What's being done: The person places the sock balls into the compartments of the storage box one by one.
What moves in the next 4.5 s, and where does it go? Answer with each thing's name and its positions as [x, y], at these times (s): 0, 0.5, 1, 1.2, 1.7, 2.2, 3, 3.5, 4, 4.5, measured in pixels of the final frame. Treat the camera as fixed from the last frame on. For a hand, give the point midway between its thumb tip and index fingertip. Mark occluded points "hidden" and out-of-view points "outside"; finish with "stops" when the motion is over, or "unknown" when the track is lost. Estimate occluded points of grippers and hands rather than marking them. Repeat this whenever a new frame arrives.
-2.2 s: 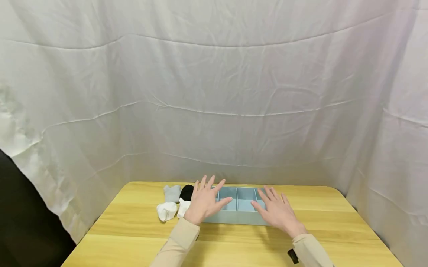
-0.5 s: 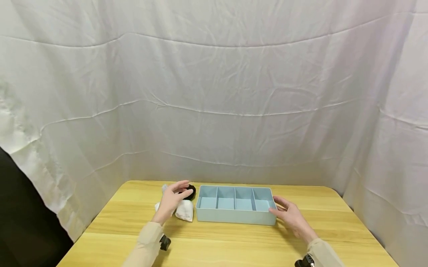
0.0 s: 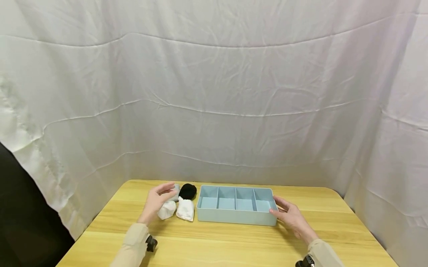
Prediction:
white sock ball: [167, 210] [167, 210] [166, 210] [166, 210] [167, 203] [168, 195] [183, 191] [197, 190] [202, 193] [205, 193]
left hand: [177, 188] [170, 197] [170, 204] [170, 205] [169, 198] [169, 191] [185, 186] [198, 187] [204, 190] [206, 190]

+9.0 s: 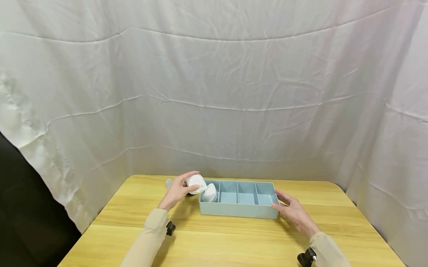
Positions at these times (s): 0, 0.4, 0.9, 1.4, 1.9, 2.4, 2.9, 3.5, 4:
white sock ball: [196, 184] [202, 185] [209, 186] [217, 185] [224, 187] [224, 188] [229, 195] stops
left hand: [200, 180] [207, 181] [213, 181] [220, 182] [226, 183] [226, 183] [227, 183] [225, 183] [217, 182]

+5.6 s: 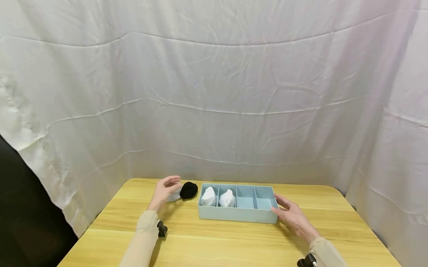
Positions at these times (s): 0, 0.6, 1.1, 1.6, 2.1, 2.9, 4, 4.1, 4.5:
gray sock ball: [174, 194] [174, 194] [174, 194] [174, 192] [174, 194] [170, 188] [176, 180] [177, 180] [188, 180]
left hand: [182, 181] [174, 183] [174, 185] [176, 187] [173, 189] [169, 184] [175, 177] [177, 177] [187, 177]

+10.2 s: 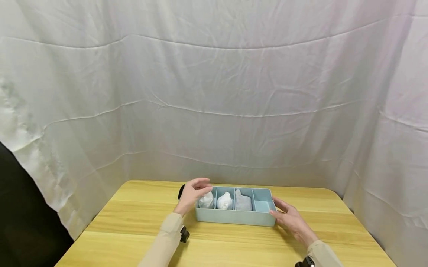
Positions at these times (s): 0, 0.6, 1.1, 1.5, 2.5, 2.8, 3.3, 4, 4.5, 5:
black sock ball: [182, 191] [182, 191] [182, 191] [182, 191] [187, 193] [187, 194] [187, 189] [195, 183] [205, 182] [218, 185]
left hand: [212, 184] [195, 181] [189, 184] [190, 185] [193, 191] [193, 192] [192, 185] [201, 181] [210, 179] [222, 183]

